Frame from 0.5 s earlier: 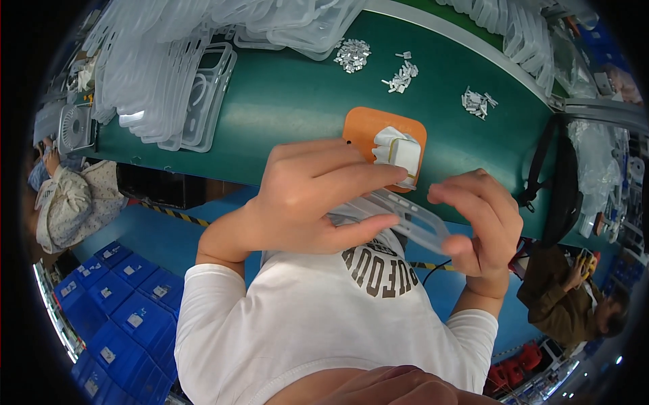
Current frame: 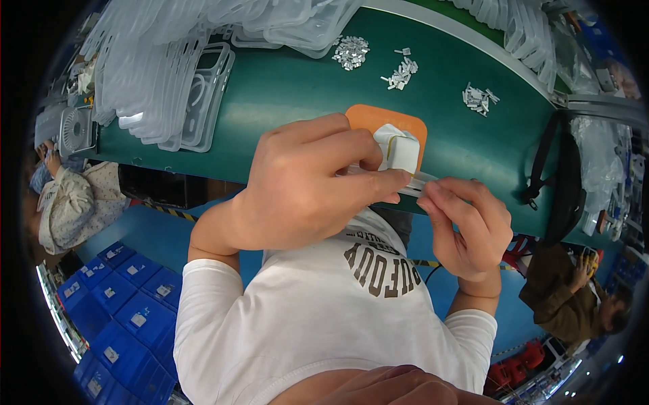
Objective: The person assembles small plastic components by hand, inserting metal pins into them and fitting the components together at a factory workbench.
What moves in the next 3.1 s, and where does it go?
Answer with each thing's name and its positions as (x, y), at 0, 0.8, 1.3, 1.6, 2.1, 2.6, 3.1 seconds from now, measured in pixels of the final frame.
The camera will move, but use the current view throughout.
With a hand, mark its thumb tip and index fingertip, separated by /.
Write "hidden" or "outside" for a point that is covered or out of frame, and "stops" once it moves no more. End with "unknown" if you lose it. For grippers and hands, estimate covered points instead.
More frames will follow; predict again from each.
clear plastic phone case: (390, 183) (389, 182) (390, 180) (388, 177) (384, 220) (383, 215) (386, 191)
left hand: (380, 197)/(401, 177) (377, 195)/(394, 176) (373, 190)/(389, 174) (373, 184)/(391, 168) (356, 228)/(372, 218) (360, 213)/(370, 208) (331, 188)/(357, 153)
right hand: (417, 198)/(432, 185) (413, 198)/(427, 181) (412, 196)/(426, 184) (415, 193)/(424, 183) (421, 238)/(412, 228) (396, 229)/(400, 223) (484, 157)/(444, 167)

